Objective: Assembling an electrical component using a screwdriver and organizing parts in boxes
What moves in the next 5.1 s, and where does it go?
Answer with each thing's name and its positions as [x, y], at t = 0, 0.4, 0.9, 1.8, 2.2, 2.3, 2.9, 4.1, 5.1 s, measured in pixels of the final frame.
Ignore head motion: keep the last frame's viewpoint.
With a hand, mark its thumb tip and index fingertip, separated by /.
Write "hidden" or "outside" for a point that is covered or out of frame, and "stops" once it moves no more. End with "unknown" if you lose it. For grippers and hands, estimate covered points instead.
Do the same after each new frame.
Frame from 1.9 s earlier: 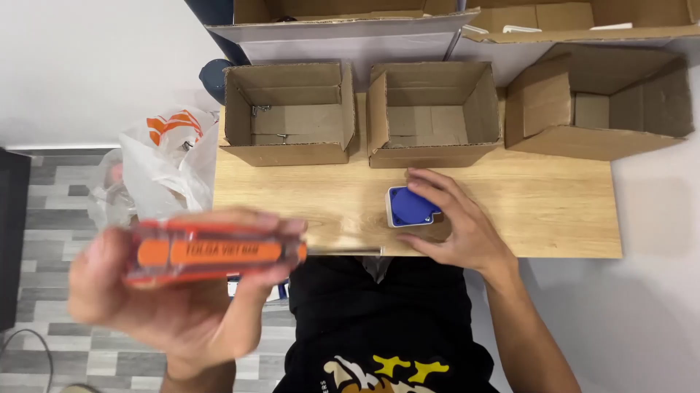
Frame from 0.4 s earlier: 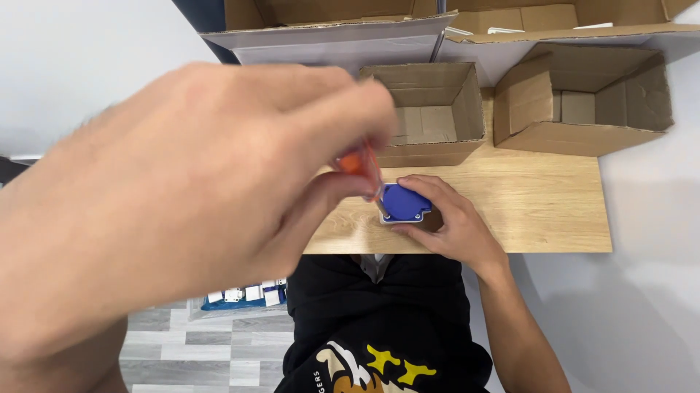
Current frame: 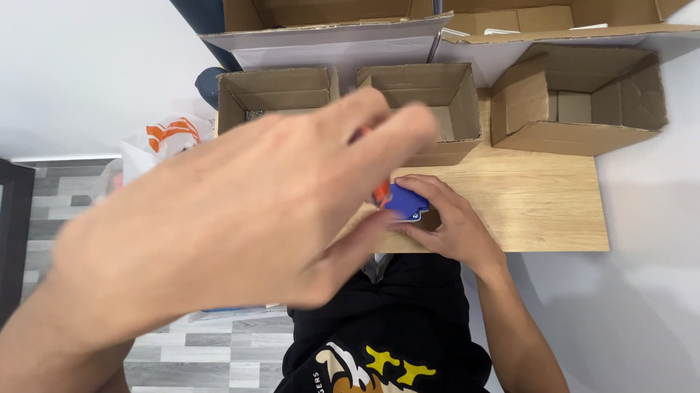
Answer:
orange-handled screwdriver: [380, 190] hidden hidden hidden [413, 167] [417, 171] [414, 163] hidden hidden
blue and white electrical socket: [405, 203] [412, 207] [400, 199] [411, 202] [419, 214] hidden hidden hidden hidden
left hand: [399, 197]/[384, 145] [422, 180]/[381, 148] [442, 196]/[429, 114] [383, 218]/[404, 189] [332, 220]/[398, 222] [330, 219]/[390, 227] [368, 220]/[409, 216] [348, 221]/[404, 233] [372, 210]/[390, 250]
right hand: [396, 227]/[397, 181] [394, 226]/[404, 188] [413, 225]/[401, 183] [399, 225]/[401, 188] [403, 222]/[417, 217] [407, 222]/[418, 213] [408, 222]/[418, 213] [404, 221]/[421, 218] [412, 220]/[418, 202]

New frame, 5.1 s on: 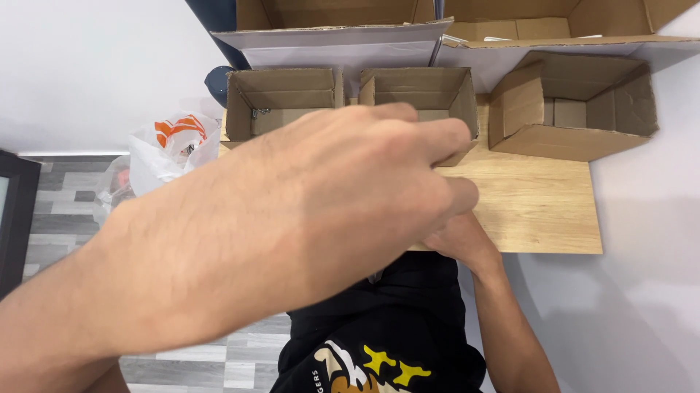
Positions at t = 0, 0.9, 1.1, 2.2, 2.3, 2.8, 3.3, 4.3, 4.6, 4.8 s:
left hand: [376, 195]/[392, 233] [359, 186]/[410, 193] [391, 193]/[414, 209] [393, 204]/[420, 227] [381, 221]/[436, 230] [358, 192]/[402, 195] [382, 204]/[409, 219] [392, 156]/[422, 99] [430, 171]/[394, 82] [395, 171]/[409, 89]
right hand: [412, 219]/[418, 201] [419, 221]/[442, 224] [419, 222]/[441, 224] [420, 224]/[438, 223] [421, 223]/[441, 224] [411, 220]/[424, 215] [405, 217]/[428, 218] [392, 225]/[400, 173] [391, 223]/[400, 189] [390, 224]/[398, 181]

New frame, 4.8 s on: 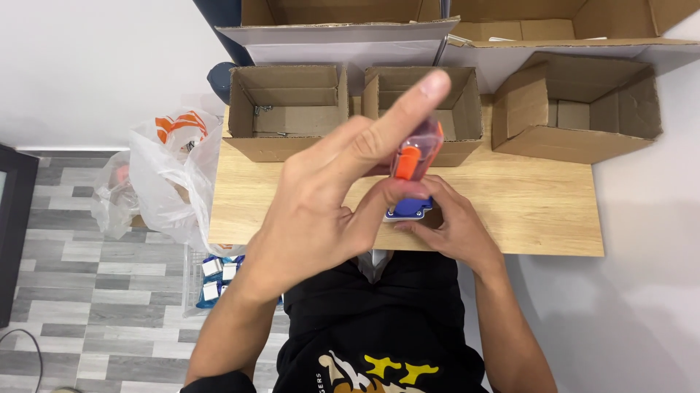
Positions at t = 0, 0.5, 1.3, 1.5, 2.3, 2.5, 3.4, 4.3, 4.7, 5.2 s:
orange-handled screwdriver: [408, 164] [402, 156] [386, 178] [365, 185] [408, 175] [405, 199] [164, 77] [200, 82] [158, 110] [232, 248]
blue and white electrical socket: [407, 205] [407, 204] [411, 207] [409, 204] [412, 206] [418, 206] [409, 211] [431, 248] [406, 205] [402, 202]
small silver screw: hidden hidden hidden hidden hidden hidden [250, 79] [249, 51] [259, 55] [365, 235]
left hand: [408, 173]/[430, 92] [438, 175]/[413, 96] [427, 196]/[375, 131] [414, 176]/[330, 166] [413, 200]/[420, 120] [391, 208]/[425, 149] [192, 86]/[80, 60] [219, 102]/[142, 57] [178, 121]/[43, 102] [233, 249]/[122, 247]
right hand: [396, 226]/[405, 183] [397, 223]/[407, 187] [396, 227]/[402, 183] [399, 226]/[404, 180] [396, 228]/[403, 188] [399, 225]/[404, 195] [405, 234]/[404, 185] [434, 230]/[421, 224] [399, 224]/[401, 182] [399, 272]/[414, 237]

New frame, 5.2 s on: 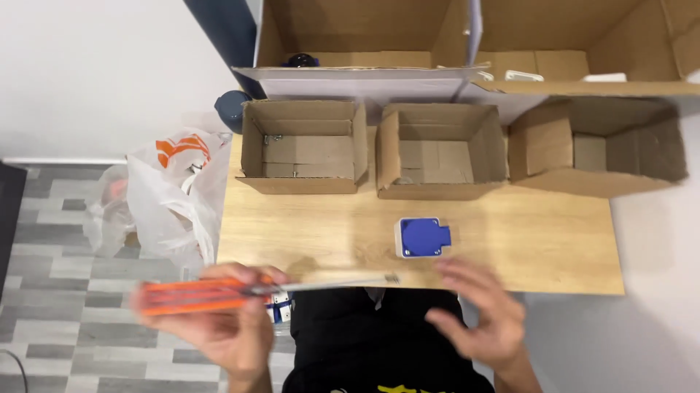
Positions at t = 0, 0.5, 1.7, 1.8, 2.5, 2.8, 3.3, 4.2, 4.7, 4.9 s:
orange-handled screwdriver: [252, 291] [294, 313] [318, 300] [318, 303] [318, 304] [303, 313] [261, 301] [258, 251] [331, 232] [360, 227]
small silver screw: [392, 278] [412, 333] [435, 312] [435, 313] [445, 317] [441, 318] [407, 272] [404, 228] [418, 231] [418, 234]
left hand: [253, 294]/[136, 297] [294, 313]/[218, 291] [315, 304]/[237, 283] [320, 309]/[238, 288] [308, 308]/[240, 291] [278, 315]/[212, 295] [248, 309]/[164, 304] [284, 247]/[158, 246] [357, 235]/[277, 207] [394, 236]/[333, 197]
right hand: [425, 315]/[442, 279] [409, 338]/[411, 322] [427, 330]/[445, 318] [424, 327]/[444, 318] [428, 335]/[454, 307] [449, 321]/[482, 286] [417, 278]/[437, 219] [415, 267]/[427, 232] stops

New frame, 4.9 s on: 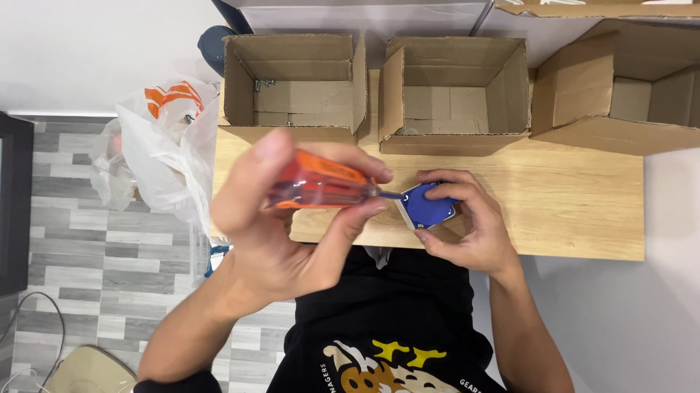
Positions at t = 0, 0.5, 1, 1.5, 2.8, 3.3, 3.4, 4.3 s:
orange-handled screwdriver: [334, 188] [397, 168] [462, 111] hidden hidden [477, 75] [487, 89] hidden
blue and white electrical socket: [428, 205] [431, 212] [430, 209] [435, 212] [440, 213] [443, 218] [448, 215] hidden
left hand: [380, 198]/[287, 150] [489, 204]/[400, 101] [440, 205]/[358, 88] [546, 144]/outside [420, 171]/[470, 114] [511, 173]/[448, 131] [395, 158]/[454, 153] [382, 187]/[456, 162]
right hand: [415, 231]/[429, 194] [420, 230]/[432, 186] [419, 235]/[433, 196] [422, 232]/[437, 196] [419, 231]/[436, 200] [418, 231]/[447, 219] [419, 231]/[436, 201] [421, 234]/[444, 222]

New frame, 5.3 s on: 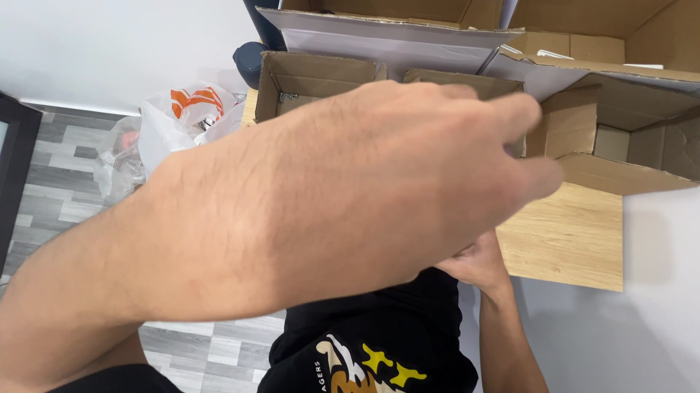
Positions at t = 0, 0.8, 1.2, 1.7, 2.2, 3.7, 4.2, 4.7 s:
orange-handled screwdriver: hidden hidden hidden hidden hidden [477, 179] [458, 157] [471, 144]
left hand: [454, 210]/[506, 135] [420, 181]/[467, 204] [480, 144]/[492, 145] [428, 169]/[490, 174] [437, 156]/[470, 150] [483, 170]/[504, 173] [475, 184]/[451, 109] [472, 184]/[465, 104]
right hand: [420, 245]/[448, 242] [419, 245]/[447, 237] [420, 245]/[448, 236] [424, 245]/[441, 241] [425, 243]/[444, 222] [416, 239]/[435, 212] [413, 240]/[427, 208] [413, 239]/[427, 210]

